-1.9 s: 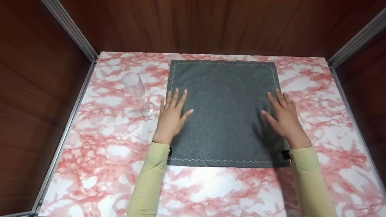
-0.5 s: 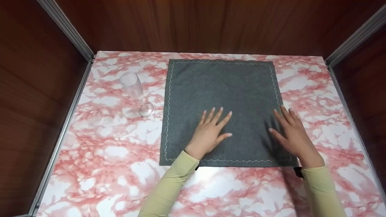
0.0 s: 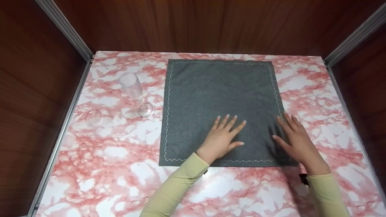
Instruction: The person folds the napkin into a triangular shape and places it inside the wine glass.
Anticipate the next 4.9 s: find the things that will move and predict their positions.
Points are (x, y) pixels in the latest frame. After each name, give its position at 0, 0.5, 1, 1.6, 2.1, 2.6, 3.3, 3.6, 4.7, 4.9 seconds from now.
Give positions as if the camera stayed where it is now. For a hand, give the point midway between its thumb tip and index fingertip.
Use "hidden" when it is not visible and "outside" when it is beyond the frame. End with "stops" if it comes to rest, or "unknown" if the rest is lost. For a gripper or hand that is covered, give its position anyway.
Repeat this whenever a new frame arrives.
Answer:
left hand: (247, 130) (261, 142) (270, 154) (273, 160) (274, 161) (276, 161) (279, 159) (281, 156) (275, 144) (274, 142)
right hand: (277, 125) (283, 136) (286, 148) (284, 158) (284, 158) (284, 158) (287, 158) (289, 155) (288, 141) (289, 137)

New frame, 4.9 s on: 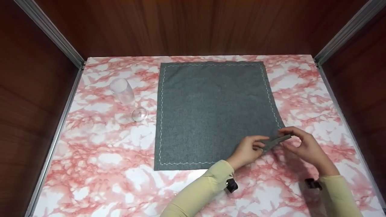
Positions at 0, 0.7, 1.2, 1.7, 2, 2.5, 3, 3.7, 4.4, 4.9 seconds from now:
gray cloth napkin with white stitching: (215, 111) (215, 111) (215, 110) (216, 113) (220, 117) (222, 121) (222, 119) (219, 113) (217, 109) (213, 107)
left hand: (268, 142) (265, 132) (254, 122) (251, 121) (246, 122) (234, 113) (222, 100) (208, 84) (199, 77) (192, 71)
right hand: (283, 136) (282, 125) (277, 121) (284, 119) (284, 126) (273, 115) (260, 98) (244, 83) (237, 74) (227, 66)

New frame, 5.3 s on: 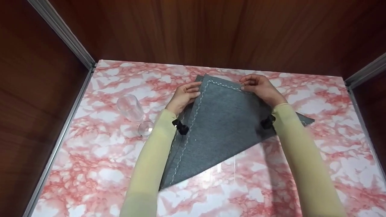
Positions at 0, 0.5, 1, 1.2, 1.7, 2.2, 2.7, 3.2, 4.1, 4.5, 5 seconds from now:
gray cloth napkin with white stitching: (224, 125) (224, 123) (221, 120) (222, 119) (222, 120) (228, 133) (229, 140) (228, 144) stops
left hand: (204, 86) (200, 84) (197, 83) (196, 82) (197, 84) (208, 92) (210, 101) (207, 110) (211, 108) (211, 104) (211, 100)
right hand: (243, 83) (239, 80) (239, 83) (240, 84) (243, 88) (256, 101) (260, 106) (261, 113) (248, 109) (249, 105) (249, 102)

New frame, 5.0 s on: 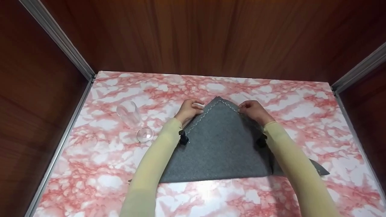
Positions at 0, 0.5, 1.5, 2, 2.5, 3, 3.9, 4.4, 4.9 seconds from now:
left hand: (206, 106) (205, 108) (200, 116) (195, 118) (198, 128) (219, 155) (227, 179) (224, 180) (209, 180)
right hand: (242, 107) (241, 109) (251, 114) (253, 116) (258, 123) (241, 147) (227, 169) (232, 170) (248, 167)

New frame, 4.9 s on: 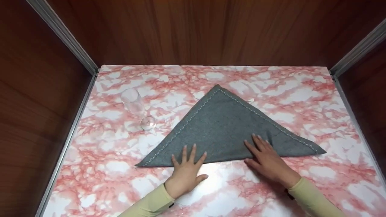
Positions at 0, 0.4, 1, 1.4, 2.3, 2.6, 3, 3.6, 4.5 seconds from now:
right hand: (248, 149) (269, 144) (278, 148) (279, 149) (229, 164) unknown

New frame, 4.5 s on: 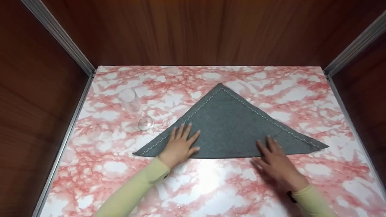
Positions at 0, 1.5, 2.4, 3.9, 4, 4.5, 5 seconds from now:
gray cloth napkin with white stitching: (224, 129) (225, 128) (225, 123) (224, 121) (224, 121) (222, 118) (221, 117)
left hand: (203, 137) (227, 122) (223, 118) (222, 114) (222, 114) (216, 114) (213, 114)

